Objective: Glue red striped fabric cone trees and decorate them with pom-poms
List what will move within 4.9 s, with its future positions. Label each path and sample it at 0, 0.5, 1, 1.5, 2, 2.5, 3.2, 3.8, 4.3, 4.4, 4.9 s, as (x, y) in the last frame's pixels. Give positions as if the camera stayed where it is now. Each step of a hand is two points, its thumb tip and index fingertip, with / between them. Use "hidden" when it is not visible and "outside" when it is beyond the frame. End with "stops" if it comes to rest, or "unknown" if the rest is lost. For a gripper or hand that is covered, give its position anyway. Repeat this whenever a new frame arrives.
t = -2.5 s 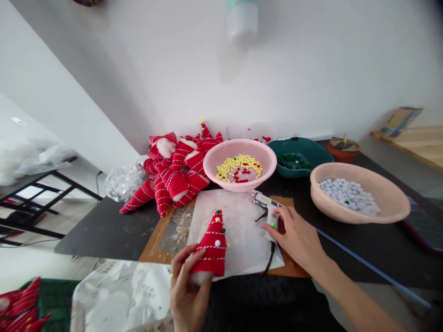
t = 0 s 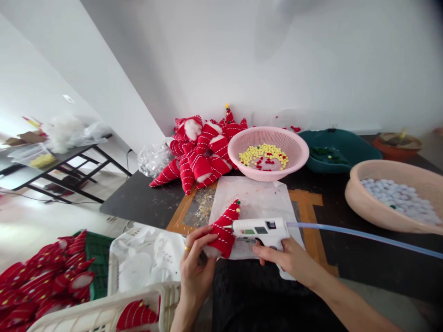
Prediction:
red striped cone tree with pom-poms: (224, 231) (224, 231) (224, 231) (222, 230) (222, 231) (222, 231) (222, 230) (229, 221) stops
white hot glue gun: (265, 231) (264, 229) (266, 231) (274, 220) (269, 221) (269, 223) (296, 199) (308, 205) stops
left hand: (211, 247)/(216, 238) (210, 248)/(217, 237) (211, 247)/(216, 237) (211, 246)/(212, 236) (210, 247)/(211, 237) (211, 246)/(211, 236) (210, 244)/(211, 234) (219, 235)/(219, 224) (222, 234)/(222, 220) stops
right hand: (256, 248)/(259, 256) (254, 248)/(259, 256) (256, 249)/(259, 258) (263, 236)/(263, 242) (259, 238)/(266, 248) (260, 241)/(266, 251) (294, 207)/(284, 204) (305, 214)/(319, 230) (300, 176)/(302, 186) (310, 141)/(309, 152) (269, 157)/(270, 155)

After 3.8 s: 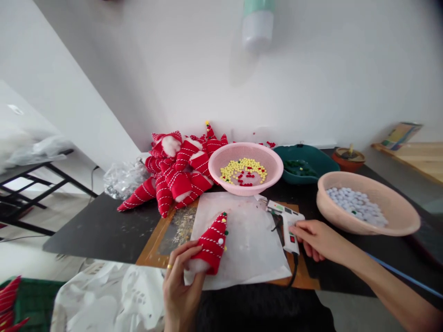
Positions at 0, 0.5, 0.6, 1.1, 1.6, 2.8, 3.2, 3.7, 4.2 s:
left hand: (199, 263)/(199, 250) (204, 261)/(203, 244) (204, 261)/(204, 244) (203, 258)/(202, 243) (201, 263)/(203, 244) (204, 262)/(203, 235) (208, 260)/(211, 240) stops
right hand: (286, 228)/(300, 243) (275, 194)/(278, 203) (280, 161)/(281, 170) (249, 171)/(250, 170) (240, 169)/(240, 168) (214, 227)/(208, 233) (209, 218)/(204, 220) (200, 242)/(200, 242) (249, 173)/(246, 175)

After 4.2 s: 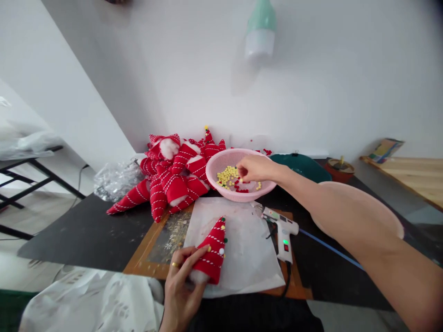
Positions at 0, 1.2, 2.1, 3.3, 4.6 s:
red striped cone tree with pom-poms: (211, 254) (211, 253) (210, 255) (208, 255) (219, 250)
left hand: (202, 268)/(206, 249) (201, 268)/(205, 249) (199, 269)/(204, 247) (197, 269)/(201, 245) (210, 266)/(194, 248)
right hand: (246, 179)/(243, 181) (234, 182)/(234, 179) (221, 233)/(218, 228) (224, 231)/(216, 221) (233, 216)/(226, 216)

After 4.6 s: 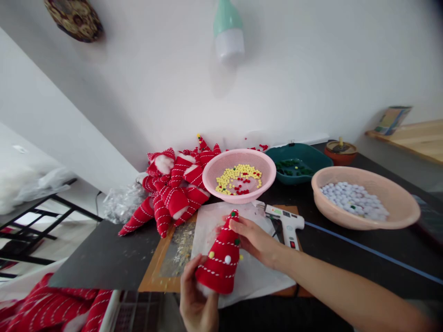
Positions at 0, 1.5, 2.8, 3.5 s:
red striped cone tree with pom-poms: (221, 258) (225, 247) (231, 244) (229, 242)
left hand: (216, 275)/(198, 259) (221, 261)/(194, 242) (224, 263)/(209, 244) (221, 264)/(207, 242)
right hand: (228, 223)/(224, 223) (242, 227)/(218, 224) (242, 213)/(228, 208) (229, 241)/(225, 217)

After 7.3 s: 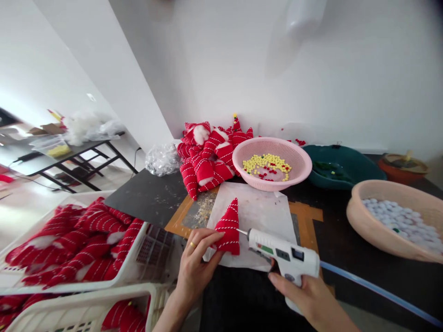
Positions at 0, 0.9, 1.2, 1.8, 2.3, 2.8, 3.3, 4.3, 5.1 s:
white hot glue gun: (287, 255) (271, 259) (270, 258) (271, 251) (273, 248) (280, 238) (265, 235) (274, 227) (265, 226)
left hand: (219, 245)/(223, 237) (223, 247)/(225, 240) (223, 247)/(224, 241) (224, 247)/(226, 242) (224, 246)/(226, 242) (224, 245)/(226, 242) (225, 245)/(226, 240) (228, 247)/(230, 240) (226, 245)/(225, 230)
right hand: (271, 272)/(267, 261) (262, 272)/(255, 261) (261, 269)/(254, 260) (263, 266)/(255, 254) (266, 263)/(259, 256) (271, 252)/(263, 249) (261, 248)/(255, 242) (265, 240)/(260, 239) (258, 239)/(251, 234)

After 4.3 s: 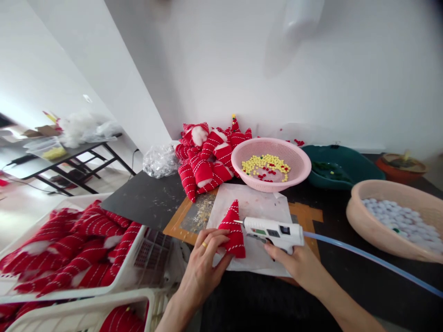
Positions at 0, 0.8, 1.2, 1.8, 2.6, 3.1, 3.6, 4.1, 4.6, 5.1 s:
white hot glue gun: (276, 231) (265, 230) (266, 230) (269, 202) (257, 202) (266, 214) (264, 215) (263, 216) (273, 202) (262, 208)
left hand: (229, 251)/(230, 243) (226, 248)/(225, 233) (226, 247)/(228, 219) (229, 245)/(223, 204) (230, 246)/(226, 208) stops
right hand: (266, 243)/(261, 241) (259, 242)/(251, 236) (261, 241)/(251, 230) (257, 210)/(252, 210) (247, 211)/(242, 208) (259, 226)/(261, 233) (258, 226)/(252, 222) (259, 227)/(250, 219) (262, 213)/(265, 228) (256, 220)/(256, 222)

